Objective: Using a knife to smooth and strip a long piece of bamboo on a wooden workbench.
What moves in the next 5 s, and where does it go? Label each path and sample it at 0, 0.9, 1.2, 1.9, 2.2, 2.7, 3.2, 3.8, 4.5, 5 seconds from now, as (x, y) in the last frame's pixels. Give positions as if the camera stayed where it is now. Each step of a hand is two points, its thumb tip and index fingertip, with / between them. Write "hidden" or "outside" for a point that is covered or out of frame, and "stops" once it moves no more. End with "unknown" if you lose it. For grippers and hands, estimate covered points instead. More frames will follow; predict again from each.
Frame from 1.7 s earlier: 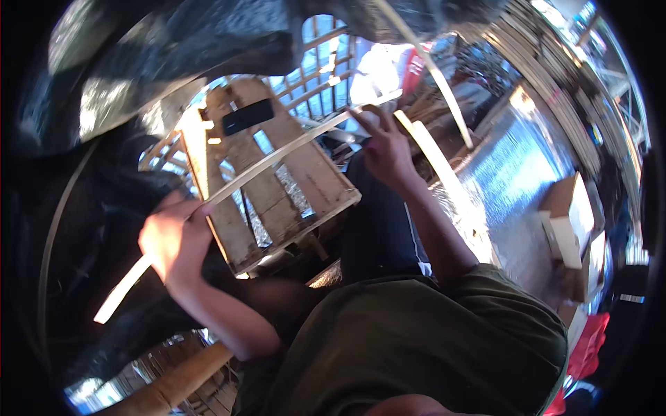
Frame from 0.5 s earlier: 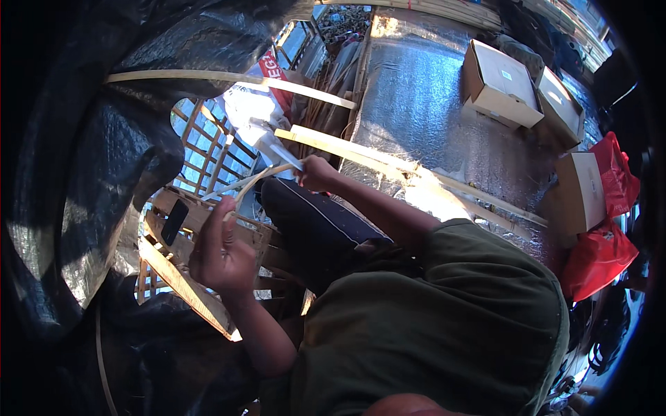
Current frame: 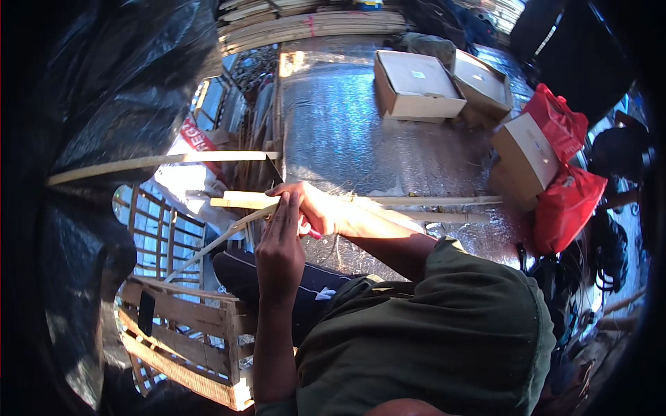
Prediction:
knife with pink handle: (283, 182) (334, 152) (330, 174) (354, 188) (377, 188) (378, 173) (351, 154) (215, 228) (197, 312) (210, 288)
long bamboo strip: (255, 216) (289, 196) (273, 209) (256, 246) stops
long bamboo strip: (375, 201) (375, 201) (375, 201) (351, 188) (363, 191) (358, 174) (326, 166) (202, 258) (174, 354) (177, 371)
left hand: (291, 226)/(293, 196) (301, 240)/(300, 216) (301, 246)/(292, 218) (299, 254)/(289, 229) (299, 255)/(291, 230) (301, 256)/(292, 231) (285, 253)/(273, 222) (191, 321)/(176, 311) outside (187, 396)/(185, 397)
right hand: (274, 190)/(274, 209) (324, 163)/(316, 170) (332, 202)/(337, 208) (349, 196)/(355, 185) (379, 204)/(384, 189) (386, 180)/(380, 174) (368, 151)/(360, 150) (232, 210)/(217, 216) (199, 299)/(177, 304) (213, 280)/(201, 285)

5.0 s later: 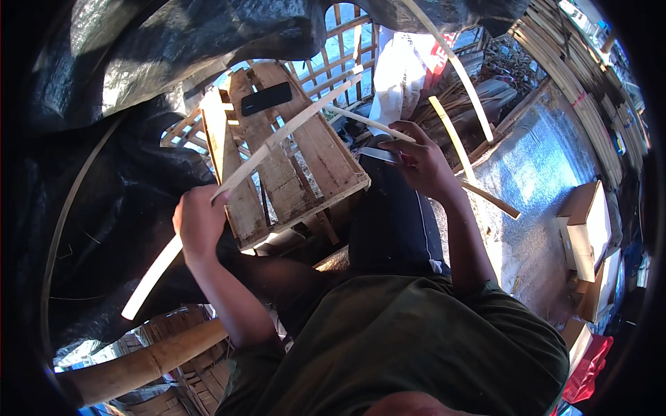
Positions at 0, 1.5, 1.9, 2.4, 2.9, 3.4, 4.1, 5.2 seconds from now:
knife with pink handle: (385, 156) (397, 135) (322, 124) (310, 117) (377, 78) (301, 135) (304, 129) (306, 123)
long bamboo strip: (248, 166) (286, 170) (279, 173) (281, 173) (284, 164) (283, 170) (282, 181) (284, 178)
left hand: (224, 193)/(220, 192) (275, 197)/(270, 185) (267, 194)/(268, 185) (269, 194)/(272, 195) (271, 192)/(273, 186) (275, 189)/(270, 178) (186, 198)/(185, 197) (284, 312)/(285, 300)
right hand: (394, 156)/(383, 145) (384, 147)/(382, 154) (314, 146)/(323, 137) (308, 132)/(312, 130) (375, 97)/(377, 93) (307, 140)/(310, 135) (309, 140)/(306, 132) (312, 133)/(313, 124)

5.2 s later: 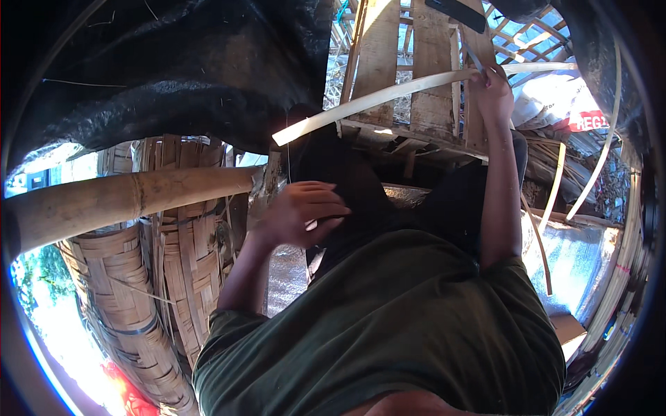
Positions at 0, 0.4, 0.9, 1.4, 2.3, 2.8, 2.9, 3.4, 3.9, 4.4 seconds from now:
knife with pink handle: (477, 62) (471, 59) (484, 69) (565, 183) (541, 138) (515, 99) (511, 107) (506, 114) (508, 91) (451, 56)
long bamboo strip: (416, 85) (408, 78) (444, 79) (449, 77) (450, 74) (446, 73) (451, 74) (457, 47) (470, 57) (442, 70)
left hand: (337, 218)/(352, 208) (294, 156)/(290, 141) (419, 90)/(416, 73) (403, 93)/(403, 82) (397, 95)/(395, 81) (385, 94)/(376, 85) (391, 96)/(382, 90) (407, 73)/(401, 64) (435, 72)/(448, 60) (392, 97)/(387, 85)
right hand: (475, 75)/(481, 69) (466, 67)/(472, 61) (496, 80)/(491, 72) (558, 167)/(553, 161) (536, 130)/(524, 132) (512, 112)/(512, 121) (508, 123)/(508, 130) (504, 130)/(502, 136) (505, 99)/(506, 97) (460, 66)/(466, 65)

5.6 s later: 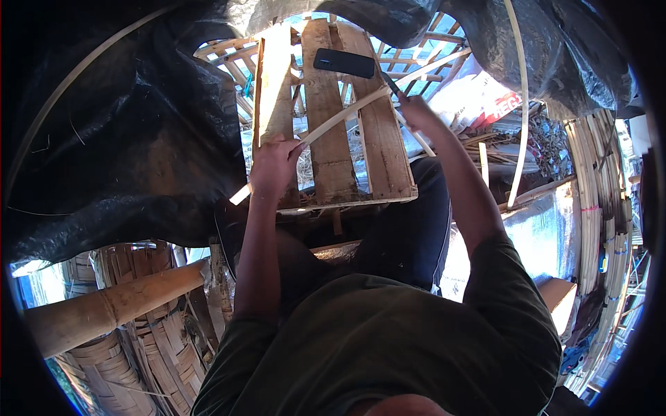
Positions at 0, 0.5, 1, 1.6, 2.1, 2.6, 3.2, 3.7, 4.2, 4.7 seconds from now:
knife with pink handle: (395, 89) (388, 86) (339, 59) (330, 35) (393, 44) (368, 92) (421, 82) (416, 92) (403, 96) (392, 94)
black smartphone: (344, 63) (344, 63) (339, 62) (330, 45) (335, 42) stops
left hand: (305, 145)/(298, 143) (309, 147)/(303, 151) (309, 152)/(305, 153) (310, 155)/(302, 157) (310, 152)/(303, 153) (297, 156)/(289, 160) (312, 146)/(304, 151) stops
right hand: (397, 91)/(402, 111) (396, 88)/(408, 107) (352, 80)/(361, 60) (346, 56)/(345, 39) (404, 54)/(404, 68) (377, 100)/(384, 116) (418, 78)/(423, 98) (418, 93)/(418, 101) (408, 97)/(411, 108) (404, 99)/(402, 112)

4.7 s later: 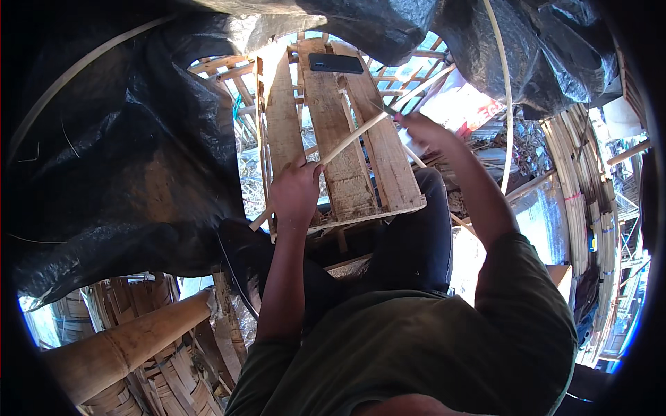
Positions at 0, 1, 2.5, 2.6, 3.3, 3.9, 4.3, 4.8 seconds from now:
knife with pink handle: (389, 111) (394, 110) (386, 121) (387, 120) (390, 117) (395, 115) (406, 119) (415, 113)
long bamboo strip: (361, 131) (358, 134) (356, 140) (358, 138) (367, 127) (366, 129) (380, 121) (412, 125)
right hand: (401, 116)/(399, 128) (405, 117)/(405, 127) (389, 125)/(390, 140) (391, 126)/(392, 141) (401, 129)/(398, 135) (408, 118)/(403, 132) (407, 126)/(405, 127) (418, 128)/(420, 130)

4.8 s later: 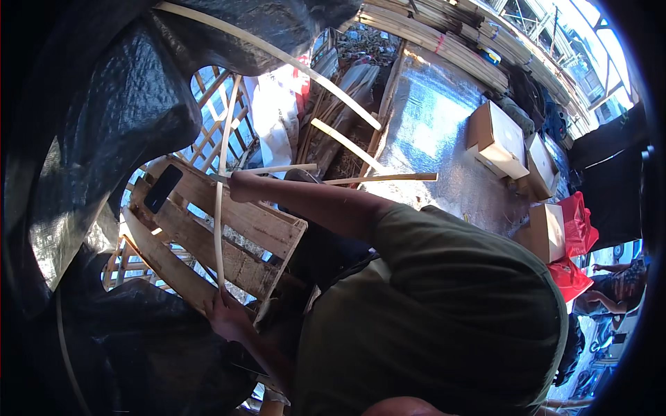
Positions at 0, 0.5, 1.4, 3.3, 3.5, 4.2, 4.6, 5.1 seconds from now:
knife with pink handle: (221, 179) (212, 206) (220, 192) (220, 194) (214, 197) (205, 211) (213, 164) (213, 157)
long bamboo strip: (219, 208) (206, 248) (205, 242) (210, 236) (209, 239) (206, 253) (206, 248) (205, 245)
left hand: (223, 288)/(220, 291) (222, 313)/(220, 315) (222, 309)/(220, 315) (222, 300)/(222, 309) unknown
right hand: (234, 185)/(238, 182) (213, 197)/(227, 206) (220, 184)/(228, 193) (218, 199)/(232, 196) (212, 194)/(225, 203) (215, 194)/(226, 205) (210, 187)/(226, 196) (215, 186)/(224, 193)

